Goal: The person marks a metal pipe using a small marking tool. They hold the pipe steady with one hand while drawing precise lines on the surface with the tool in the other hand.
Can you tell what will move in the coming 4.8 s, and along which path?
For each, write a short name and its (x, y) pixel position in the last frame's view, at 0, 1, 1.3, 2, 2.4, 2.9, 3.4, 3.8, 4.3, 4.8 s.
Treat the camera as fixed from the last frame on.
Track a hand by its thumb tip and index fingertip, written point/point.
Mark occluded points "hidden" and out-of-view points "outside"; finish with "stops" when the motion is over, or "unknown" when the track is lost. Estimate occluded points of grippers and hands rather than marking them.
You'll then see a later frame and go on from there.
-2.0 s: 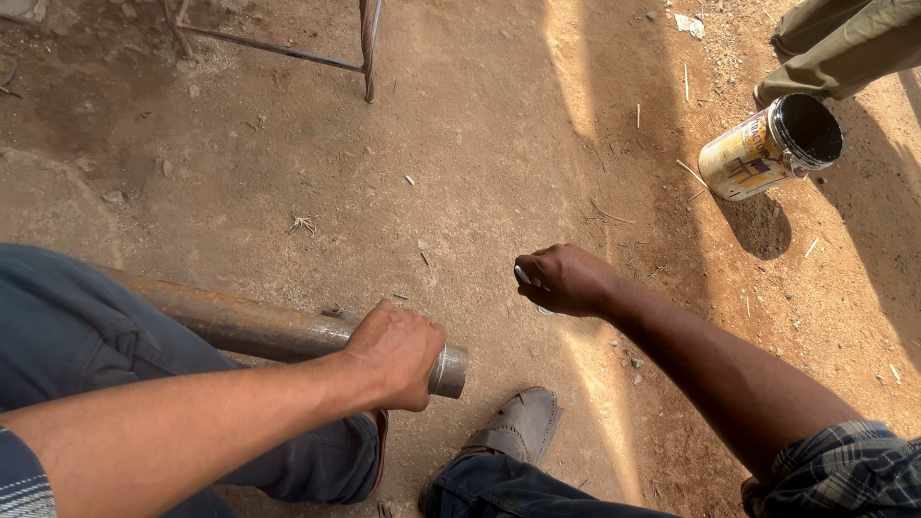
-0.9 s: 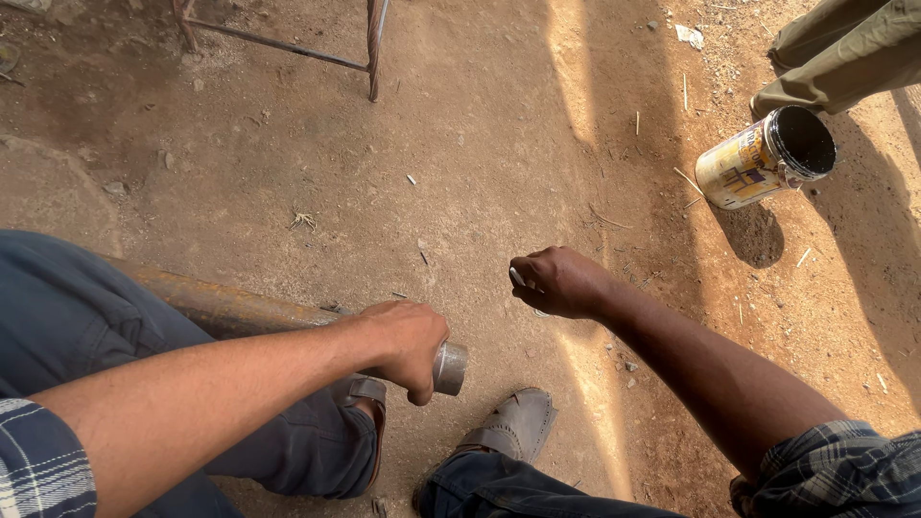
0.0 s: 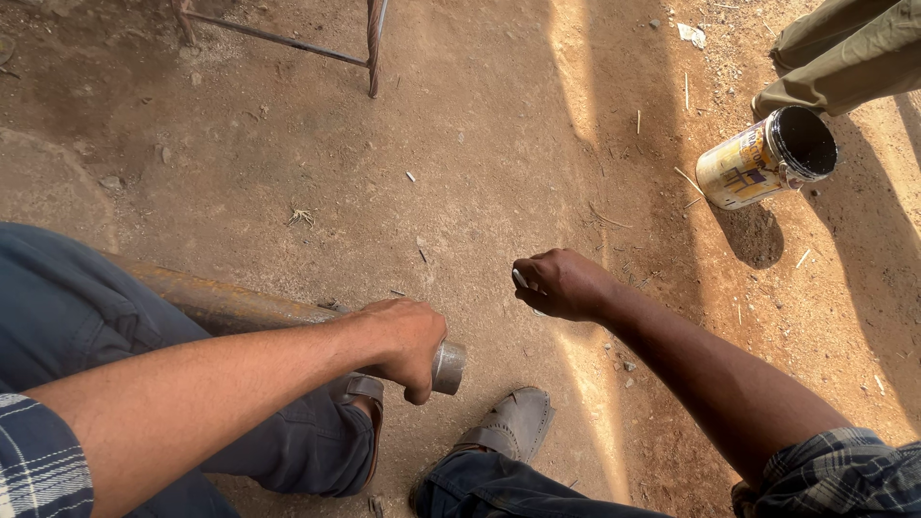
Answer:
long metal pipe: (247, 312) (247, 311) (247, 311) (246, 310) (246, 310) (248, 321) (205, 299) (237, 324) (205, 299) (232, 320)
left hand: (406, 400)/(411, 363) (403, 400)/(412, 364) (405, 402)/(415, 366) (400, 400)/(408, 361) (401, 401)/(406, 362) (375, 394)/(393, 333) (361, 397)/(386, 374) (358, 381)/(382, 346) (350, 402)/(383, 376) (353, 388)/(380, 345)

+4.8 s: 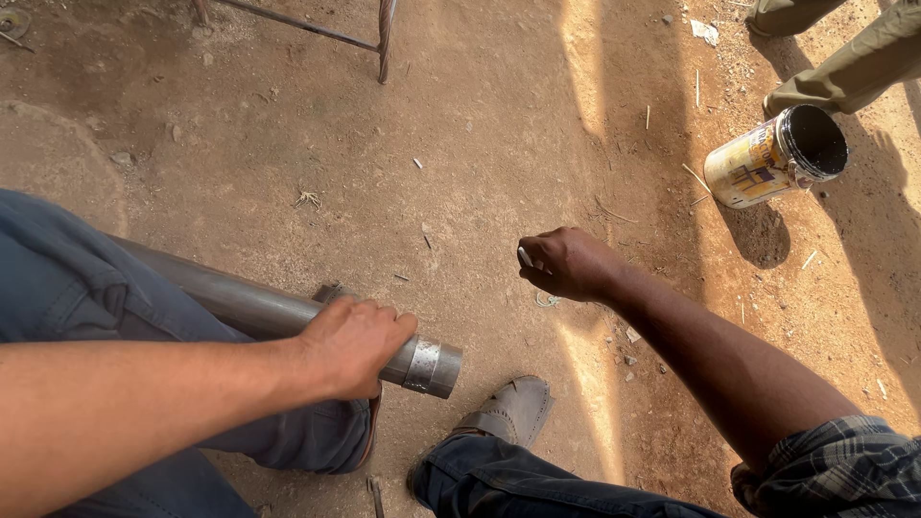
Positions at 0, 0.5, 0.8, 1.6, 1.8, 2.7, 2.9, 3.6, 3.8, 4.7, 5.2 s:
long metal pipe: (245, 304) (217, 277) (223, 284) (253, 306) (255, 308) (243, 297) (241, 297) (244, 298) (243, 297) (244, 299) (253, 306)
left hand: (361, 375)/(389, 334) (361, 395)/(390, 376) (367, 406)/(409, 355) (412, 419)/(417, 371) (415, 419)/(415, 366) (430, 396)/(424, 359) (421, 409)/(423, 360) (407, 412)/(416, 368) (406, 410)/(416, 368) (408, 410)/(414, 367) (390, 423)/(408, 338)

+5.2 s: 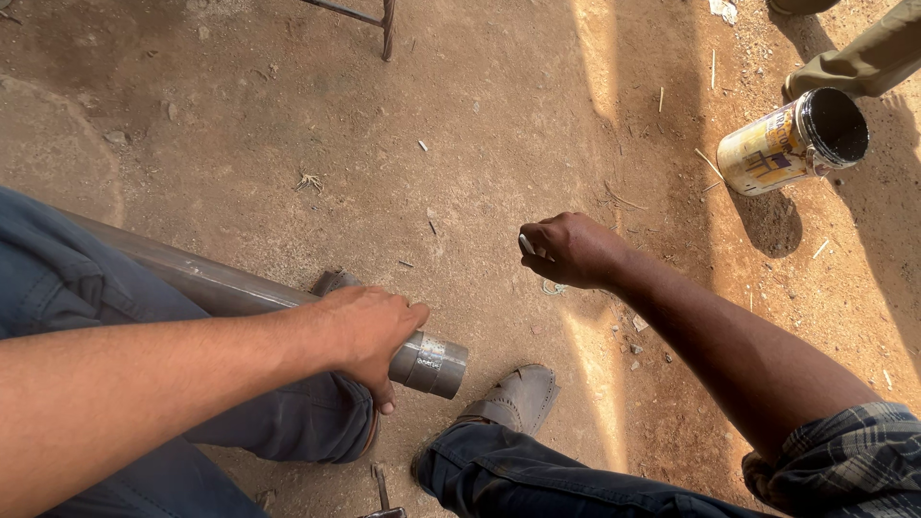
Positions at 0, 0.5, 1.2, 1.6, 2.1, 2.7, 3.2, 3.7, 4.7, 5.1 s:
long metal pipe: (245, 294) (243, 284) (213, 265) (238, 281) (231, 280) (226, 278) (224, 278) (229, 282) (225, 281) (220, 277)
left hand: (387, 415)/(406, 328) (369, 383)/(395, 345) (369, 396)/(397, 360) (393, 409)/(425, 346) (417, 394)/(420, 349) (411, 395)/(417, 354) (408, 395)/(417, 352) (418, 396)/(426, 348) (419, 394)/(421, 353) (379, 397)/(397, 359)

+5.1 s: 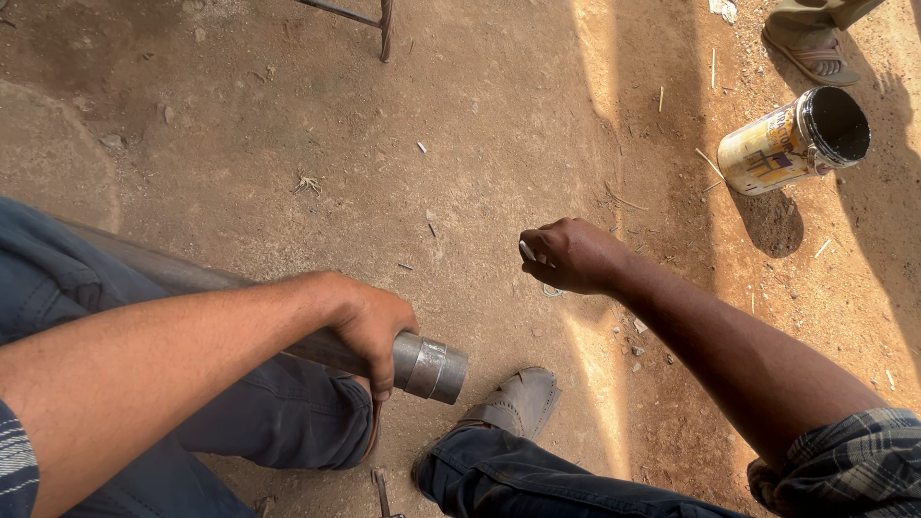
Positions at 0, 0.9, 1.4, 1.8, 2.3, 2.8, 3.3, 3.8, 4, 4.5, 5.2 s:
long metal pipe: (223, 282) (242, 280) (254, 288) (237, 279) (259, 291) (277, 306) (289, 309) (282, 310) (283, 308) (291, 316) (219, 271)
small white marking tool: (527, 250) (527, 250) (523, 242) (524, 251) (471, 260) (461, 278) (453, 281) (453, 283) (453, 281) (457, 284) (450, 276)
left hand: (382, 402)/(400, 363) (394, 396)/(415, 335) (392, 349)/(415, 306) (377, 374)/(391, 325) (331, 309)/(373, 242) (332, 345)/(367, 277) (325, 351)/(347, 305) (327, 347)/(344, 301) (329, 347)/(345, 303) (334, 358)/(358, 305) (338, 331)/(367, 303)
right hand: (523, 264)/(537, 259) (523, 263)/(537, 261) (518, 254)/(533, 250) (520, 264)/(535, 259) (460, 273)/(468, 275) (448, 296)/(453, 293) (443, 296)/(445, 292) stops

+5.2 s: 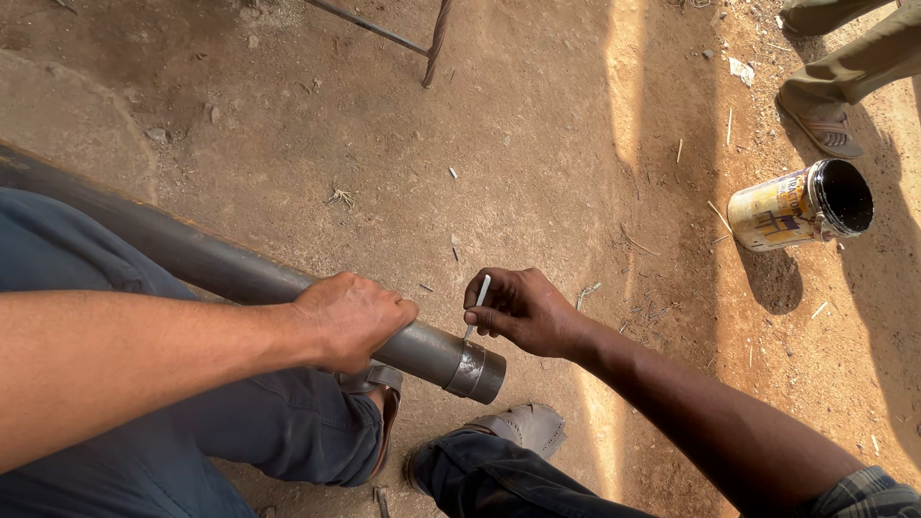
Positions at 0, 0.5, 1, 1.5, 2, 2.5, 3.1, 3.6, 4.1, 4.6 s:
long metal pipe: (252, 278) (227, 259) (203, 249) (256, 291) (247, 283) (246, 274) (271, 297) (274, 296) (274, 297) (266, 289)
small white marking tool: (478, 304) (477, 311) (472, 321) (471, 316) (472, 321) (470, 317) (509, 277) (511, 278) (511, 280) (481, 306)
left hand: (361, 346)/(391, 321) (346, 380)/(388, 340) (340, 383)/(388, 350) (375, 395)/(410, 322) (363, 395)/(387, 350) (353, 391)/(393, 350) (451, 420)/(445, 370) (453, 419)/(444, 375) (452, 421)/(444, 373) (441, 423)/(408, 373)
right hand: (467, 318)/(473, 314) (462, 325)/(470, 321) (461, 341)/(468, 336) (458, 333)/(464, 328) (457, 337)/(464, 332) (459, 334)/(465, 329) (493, 285)/(499, 286) (496, 285)/(501, 285) (495, 287)/(501, 287) (470, 318)/(473, 312)

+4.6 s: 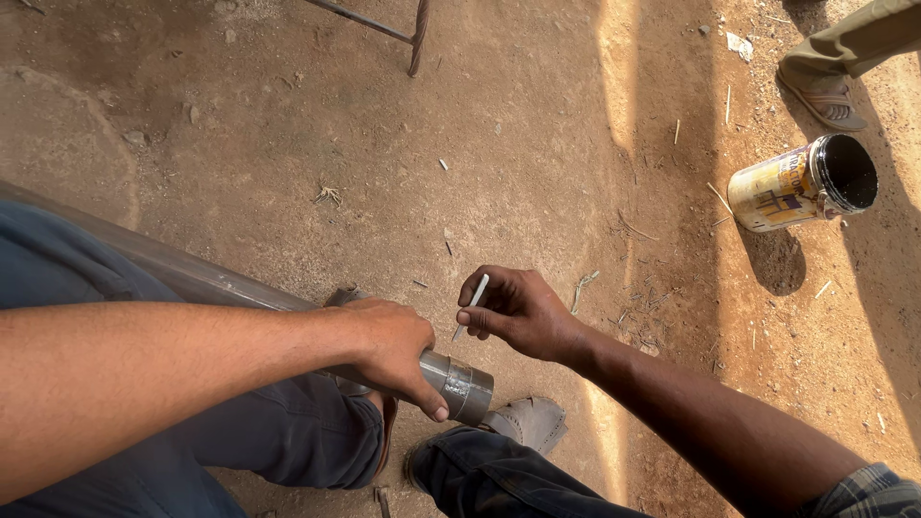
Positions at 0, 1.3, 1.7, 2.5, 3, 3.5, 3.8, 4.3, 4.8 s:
long metal pipe: (252, 295) (259, 301) (256, 296) (253, 297) (255, 300) (260, 300) (259, 299) (262, 310) (222, 288)
small white marking tool: (472, 304) (460, 320) (458, 343) (446, 373) (455, 345) (461, 335) (451, 345) (479, 300) (476, 293)
left hand: (435, 424)/(402, 374) (437, 421)/(397, 378) (435, 421)/(398, 377) (432, 424)/(392, 379) (433, 424)/(395, 381) (433, 424)/(396, 380) (433, 425)/(405, 382) (370, 403)/(399, 337) (345, 408)/(391, 371)
right hand: (461, 317)/(465, 310) (449, 337)/(453, 328) (451, 360)/(453, 350) (441, 390)/(449, 375) (447, 365)/(451, 349) (447, 350)/(453, 339) (445, 362)/(449, 350) (461, 320)/(468, 308) (458, 311)/(465, 299)

